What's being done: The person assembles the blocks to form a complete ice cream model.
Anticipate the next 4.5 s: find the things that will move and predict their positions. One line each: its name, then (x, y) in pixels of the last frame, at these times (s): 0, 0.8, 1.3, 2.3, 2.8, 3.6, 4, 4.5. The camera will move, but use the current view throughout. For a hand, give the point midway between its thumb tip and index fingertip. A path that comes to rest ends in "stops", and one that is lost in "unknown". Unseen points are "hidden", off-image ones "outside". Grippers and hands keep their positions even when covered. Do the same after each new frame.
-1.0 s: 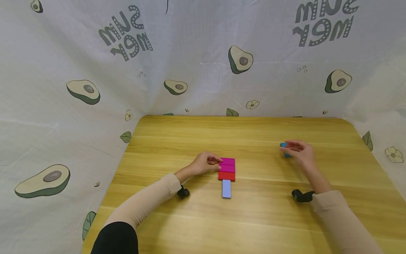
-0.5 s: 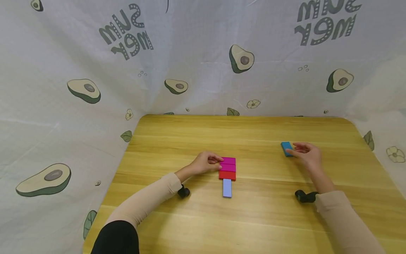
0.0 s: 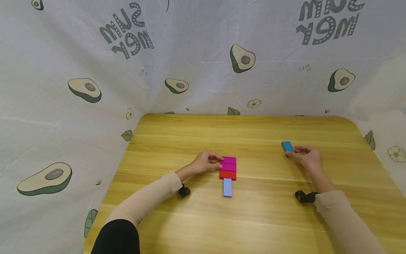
teal blue rectangular block: (288, 148) (286, 148) (281, 148) (268, 149) (263, 149) (257, 151) (254, 152) (250, 153)
right hand: (299, 150) (298, 151) (292, 151) (279, 152) (274, 152) (269, 154) (266, 154) (262, 155)

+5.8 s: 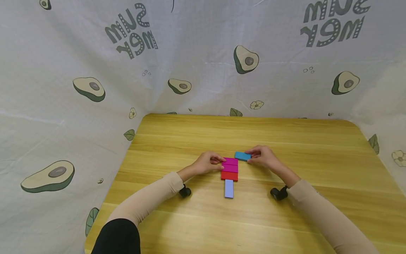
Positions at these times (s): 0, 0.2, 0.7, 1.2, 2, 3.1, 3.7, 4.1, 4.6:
teal blue rectangular block: (243, 156) (242, 156) (241, 156) (239, 156) (235, 155) (231, 154) stops
right hand: (255, 158) (254, 158) (253, 157) (251, 155) (248, 154) (244, 154) stops

